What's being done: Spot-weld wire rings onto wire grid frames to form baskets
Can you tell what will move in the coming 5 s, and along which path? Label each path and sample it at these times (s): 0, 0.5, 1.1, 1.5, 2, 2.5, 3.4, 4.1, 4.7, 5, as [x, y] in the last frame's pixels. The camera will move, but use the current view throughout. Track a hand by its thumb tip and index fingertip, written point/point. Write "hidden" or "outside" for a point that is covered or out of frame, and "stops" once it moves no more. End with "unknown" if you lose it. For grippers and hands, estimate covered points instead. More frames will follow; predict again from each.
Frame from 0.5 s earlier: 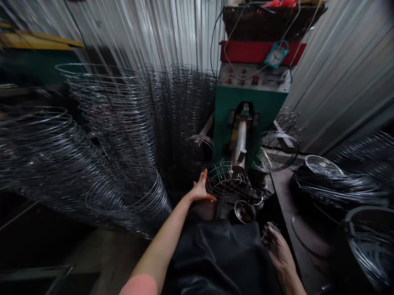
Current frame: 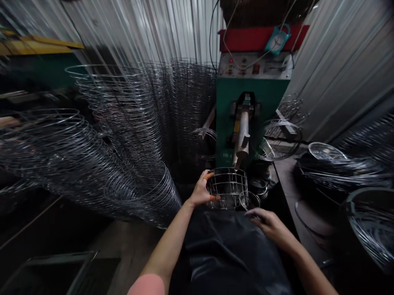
wire grid frame: [227, 188] [232, 193] [233, 191] [234, 188] [233, 182] [232, 176] [227, 172] [231, 197] [233, 195] [233, 191]
left hand: [220, 198]/[214, 174] [227, 203]/[227, 176] [227, 201]/[227, 174] [229, 195]/[228, 170] [230, 187]/[228, 165] [230, 179]/[224, 159] [222, 184]/[206, 164] [227, 211]/[227, 182] [230, 206]/[230, 179] [231, 201]/[230, 175]
right hand: [251, 218]/[245, 215] [235, 199]/[229, 194] [240, 200]/[231, 194] [240, 193]/[231, 189] [240, 186]/[233, 182] [257, 211]/[255, 207] [271, 216]/[270, 215] [248, 219]/[242, 218] [237, 205]/[231, 199] [237, 200]/[230, 196]

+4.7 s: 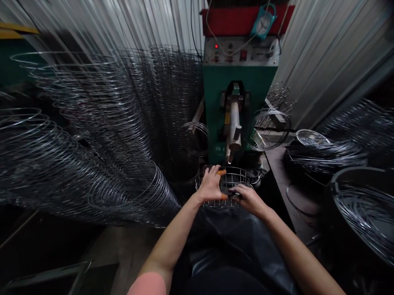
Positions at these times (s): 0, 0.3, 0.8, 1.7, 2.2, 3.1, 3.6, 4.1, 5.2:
wire grid frame: [229, 187] [229, 183] [228, 179] [226, 166] [224, 165] [232, 192] [236, 191] [234, 187] [231, 180]
left hand: [226, 198]/[225, 171] [227, 193]/[224, 167] [226, 184]/[225, 161] [229, 168]/[223, 150] [213, 180]/[203, 155] [223, 204]/[223, 176] [229, 201]/[228, 174] [226, 196]/[225, 170] [226, 186]/[223, 163]
right hand: [233, 197]/[227, 191] [233, 192]/[226, 189] [234, 182]/[227, 179] [252, 194]/[251, 194] [253, 223]/[250, 221] [236, 209]/[233, 205] [241, 202]/[232, 192] [237, 194]/[232, 192] [234, 182]/[230, 181]

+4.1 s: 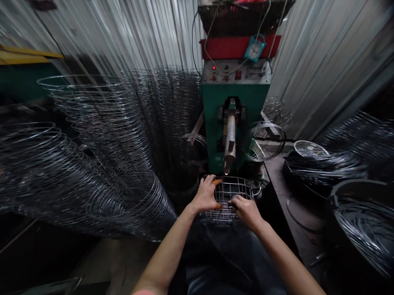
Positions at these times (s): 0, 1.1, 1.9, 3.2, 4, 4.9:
wire grid frame: [230, 198] [227, 191] [227, 182] [227, 183] [224, 181] [224, 201]
left hand: [222, 208]/[221, 180] [222, 198]/[219, 174] [221, 186]/[217, 165] [222, 188]/[218, 167] [212, 195]/[199, 172] [218, 214]/[215, 186]
right hand: [233, 206]/[228, 204] [230, 193]/[227, 192] [240, 203]/[237, 201] [255, 244]/[252, 243] [248, 240]/[246, 233] [234, 213]/[228, 216]

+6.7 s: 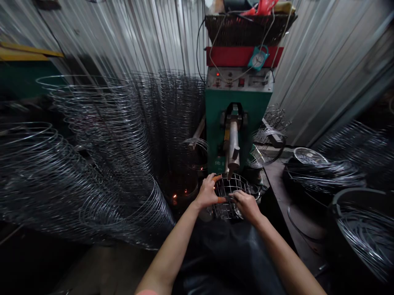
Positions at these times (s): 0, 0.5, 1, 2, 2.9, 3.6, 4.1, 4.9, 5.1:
wire grid frame: [228, 197] [229, 186] [225, 180] [228, 207] [227, 201] [224, 193] [224, 184] [225, 201] [226, 201]
left hand: [225, 200]/[221, 176] [225, 191]/[219, 170] [221, 191]/[209, 167] [224, 217]/[224, 188] [224, 206]/[222, 180] [226, 194]/[221, 173] [225, 185]/[219, 167] [225, 205]/[222, 179] [226, 204]/[222, 179]
right hand: [232, 197]/[227, 196] [247, 208]/[244, 209] [255, 242]/[252, 239] [228, 217]/[225, 204] [228, 202]/[225, 201] [232, 193]/[230, 186] [247, 234]/[241, 235] [238, 262]/[236, 266] [239, 257]/[238, 261]

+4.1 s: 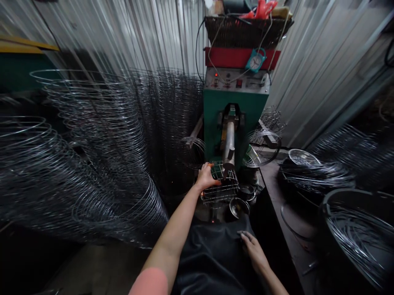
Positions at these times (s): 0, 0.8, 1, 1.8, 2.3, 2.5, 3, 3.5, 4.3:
wire grid frame: [220, 183] [221, 198] [221, 199] [222, 196] [226, 194] [228, 195] [229, 200] [227, 203] [219, 218]
wire ring basket with prongs: hidden hidden hidden [220, 195] [220, 195] [221, 196] [214, 243] [88, 204] [110, 204]
left hand: [221, 183]/[215, 166] [220, 203]/[218, 178] [221, 202]/[218, 177] [221, 172]/[215, 175] [220, 170]/[217, 169] [218, 182]/[217, 183] [202, 228]/[200, 226] [46, 171]/[62, 168] [140, 197]/[143, 199]
right hand: [241, 232]/[235, 233] [231, 258]/[229, 262] [233, 254]/[231, 257] [228, 174]/[229, 177] [228, 170]/[228, 174] [229, 173]/[231, 177] [230, 181]/[232, 185] [229, 191]/[228, 191] [221, 211]/[221, 211]

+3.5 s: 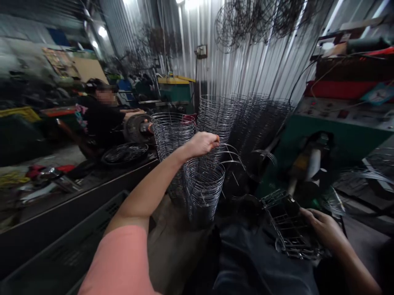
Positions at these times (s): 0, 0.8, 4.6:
wire grid frame: [291, 225] [278, 233] [264, 270]
wire ring basket with prongs: [220, 166] [204, 175] hidden
left hand: [218, 144]/[218, 145] [220, 179]/[220, 182] [259, 189]/[259, 179]
right hand: [302, 210]/[297, 212] [289, 222]/[285, 225] [324, 207]/[322, 208]

